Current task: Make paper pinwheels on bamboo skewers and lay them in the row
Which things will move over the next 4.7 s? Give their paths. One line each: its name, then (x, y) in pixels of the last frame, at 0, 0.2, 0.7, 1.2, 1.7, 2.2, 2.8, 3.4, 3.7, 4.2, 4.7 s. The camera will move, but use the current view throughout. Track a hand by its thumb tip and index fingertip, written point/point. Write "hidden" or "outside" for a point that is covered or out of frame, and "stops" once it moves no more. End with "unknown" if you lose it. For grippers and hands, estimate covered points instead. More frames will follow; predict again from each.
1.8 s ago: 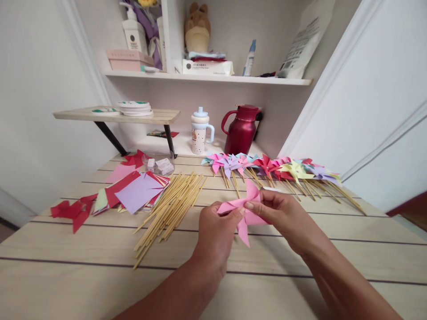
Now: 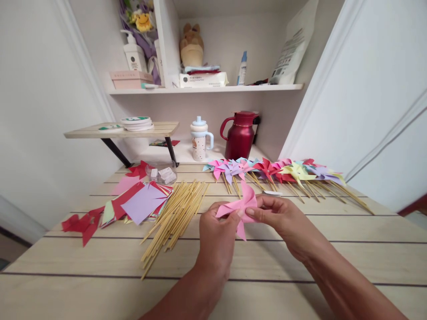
pink paper pinwheel: (242, 206) (240, 207) (247, 198) (245, 202) (245, 202) (235, 203) (216, 195) (214, 194) (213, 194) (214, 196) (216, 197)
left hand: (244, 209)/(241, 206) (242, 209)/(239, 207) (251, 209)/(241, 201) (249, 207)/(245, 200) (247, 207)/(243, 204) (238, 205)/(237, 210) (218, 197)/(215, 199) (215, 196)/(213, 199) (214, 197)/(213, 200) (216, 197)/(214, 201) (218, 198)/(217, 204)
right hand: (245, 208)/(249, 216) (244, 207)/(250, 216) (253, 201)/(259, 209) (248, 204)/(254, 212) (248, 205)/(253, 212) (248, 200)/(246, 204) (242, 218)/(242, 218) (237, 233)/(238, 230) (236, 232)/(238, 230) (236, 230)/(239, 233) (236, 217)/(237, 222)

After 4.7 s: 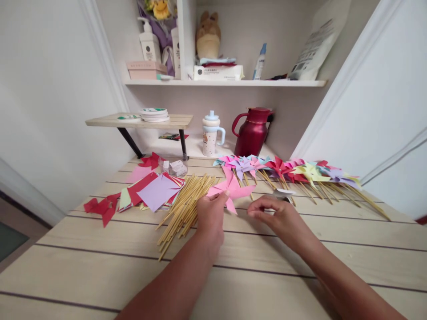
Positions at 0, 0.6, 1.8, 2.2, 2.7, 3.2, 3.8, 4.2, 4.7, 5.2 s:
pink paper pinwheel: (230, 190) (248, 193) (253, 194) (255, 194) (259, 195) (262, 193) (272, 200) (273, 209) (275, 200) (274, 211)
left hand: (232, 191)/(230, 197) (247, 197)/(244, 194) (251, 200)/(253, 197) (250, 201)/(251, 197) (250, 203)/(257, 205) (250, 202)/(259, 205) (261, 200)/(269, 204) (265, 204)/(275, 205) (256, 196)/(270, 199) (262, 201)/(273, 205)
right hand: (249, 211)/(249, 215) (260, 202)/(259, 206) (260, 202)/(260, 205) (260, 201)/(260, 205) (262, 201)/(262, 203) (262, 202)/(266, 203) (265, 202)/(263, 201) (271, 204)/(272, 210) (268, 202)/(271, 184) (273, 204)/(278, 208)

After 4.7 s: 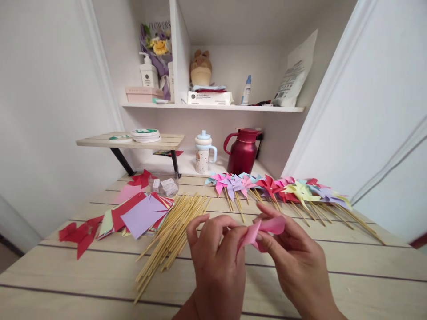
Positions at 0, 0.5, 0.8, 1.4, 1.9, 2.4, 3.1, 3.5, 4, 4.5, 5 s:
pink paper pinwheel: (260, 230) (259, 244) (260, 243) (261, 230) (262, 245) (259, 236) (263, 244) (266, 248) (253, 220) (255, 222) (249, 227)
left hand: (240, 227)/(255, 230) (245, 232)/(257, 236) (247, 234)/(260, 237) (237, 229)/(251, 231) (242, 238)/(261, 241) (241, 232)/(254, 235) (241, 237)/(258, 239) (241, 240)/(261, 240) (246, 231)/(244, 224) (243, 225)/(240, 217) (246, 228)/(243, 231)
right hand: (256, 230)/(258, 210) (260, 234)/(263, 240) (258, 232)/(260, 237) (256, 229)/(258, 233) (260, 233)/(258, 237) (262, 233)/(260, 232) (262, 233)/(260, 229) (262, 235)/(259, 239) (255, 219)/(255, 218) (257, 222)/(256, 214) (250, 230)/(250, 222)

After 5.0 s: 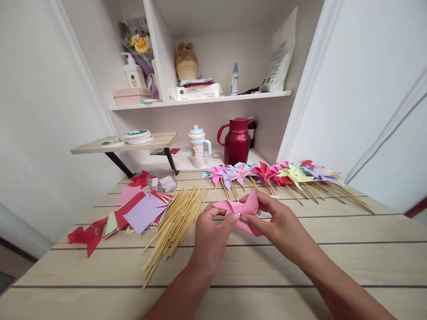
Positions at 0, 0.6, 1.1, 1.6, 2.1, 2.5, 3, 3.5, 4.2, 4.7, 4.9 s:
pink paper pinwheel: (242, 212) (239, 211) (252, 224) (256, 231) (259, 233) (258, 230) (239, 207) (253, 224) (259, 199) (252, 200) (253, 199)
left hand: (238, 212)/(236, 216) (235, 209)/(235, 212) (229, 221)/(244, 217) (233, 224)/(250, 222) (234, 223)/(253, 226) (234, 221)/(248, 226) (231, 208)/(233, 215) (229, 218)/(243, 217) (233, 212)/(229, 197) (218, 209)/(225, 205) (217, 213)/(223, 210)
right hand: (242, 214)/(242, 207) (242, 212)/(243, 209) (257, 218)/(257, 222) (262, 224)/(259, 227) (259, 227)/(254, 227) (255, 222)/(253, 227) (240, 213)/(244, 199) (251, 217)/(247, 220) (256, 199)/(261, 199) (251, 201)/(254, 200) (253, 201)/(256, 200)

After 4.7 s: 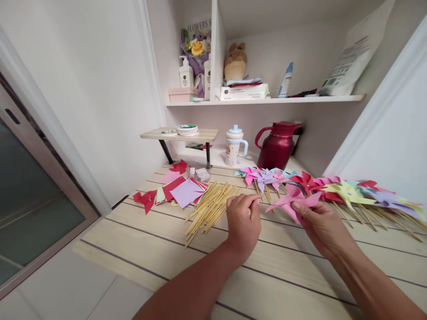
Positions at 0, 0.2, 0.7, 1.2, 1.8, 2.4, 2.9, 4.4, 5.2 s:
pink paper pinwheel: (292, 202) (294, 201) (299, 197) (304, 196) (299, 196) (298, 196) (326, 191) (310, 224) (314, 221)
bamboo skewer: hidden hidden hidden hidden hidden hidden (251, 210) (281, 207) (287, 212)
left hand: (256, 201)/(263, 200) (251, 206)/(258, 205) (236, 189)/(241, 189) (217, 184)/(214, 184) (216, 189)/(213, 188) (231, 174)/(232, 177) (259, 196)/(251, 200) (277, 213)/(282, 221) (278, 216)/(286, 219)
right hand: (291, 203)/(294, 203) (294, 203)/(296, 203) (298, 200)/(301, 204) (305, 197)/(306, 203) (303, 198)/(300, 200) (302, 198)/(301, 202) (327, 192)/(322, 192) (310, 217)/(306, 213) (314, 216)/(314, 213)

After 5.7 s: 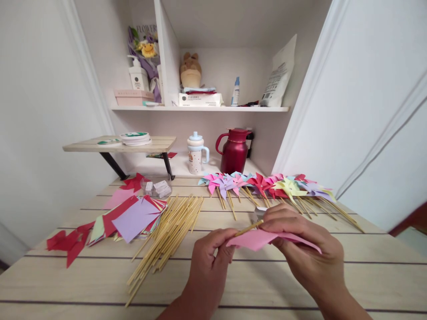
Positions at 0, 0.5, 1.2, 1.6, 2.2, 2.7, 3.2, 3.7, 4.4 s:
pink paper pinwheel: (266, 238) (266, 238) (268, 242) (266, 241) (267, 240) (266, 241) (267, 241) (271, 243) (282, 258)
bamboo skewer: (247, 229) (247, 228) (248, 230) (246, 229) (246, 229) (247, 229) (247, 229) (249, 232) (257, 244)
left hand: (236, 239)/(244, 237) (236, 238)/(244, 237) (234, 239)/(247, 238) (233, 239)/(245, 238) (234, 238)/(246, 238) (233, 239)/(247, 237) (233, 238)/(246, 237) (226, 240)/(239, 234) (232, 255)/(244, 240)
right hand: (267, 231)/(266, 231) (266, 232)/(265, 232) (269, 234)/(265, 233) (269, 233)/(265, 233) (267, 232)/(265, 232) (267, 234)/(263, 232) (268, 233)/(263, 232) (272, 236)/(272, 225) (281, 243)/(282, 237)

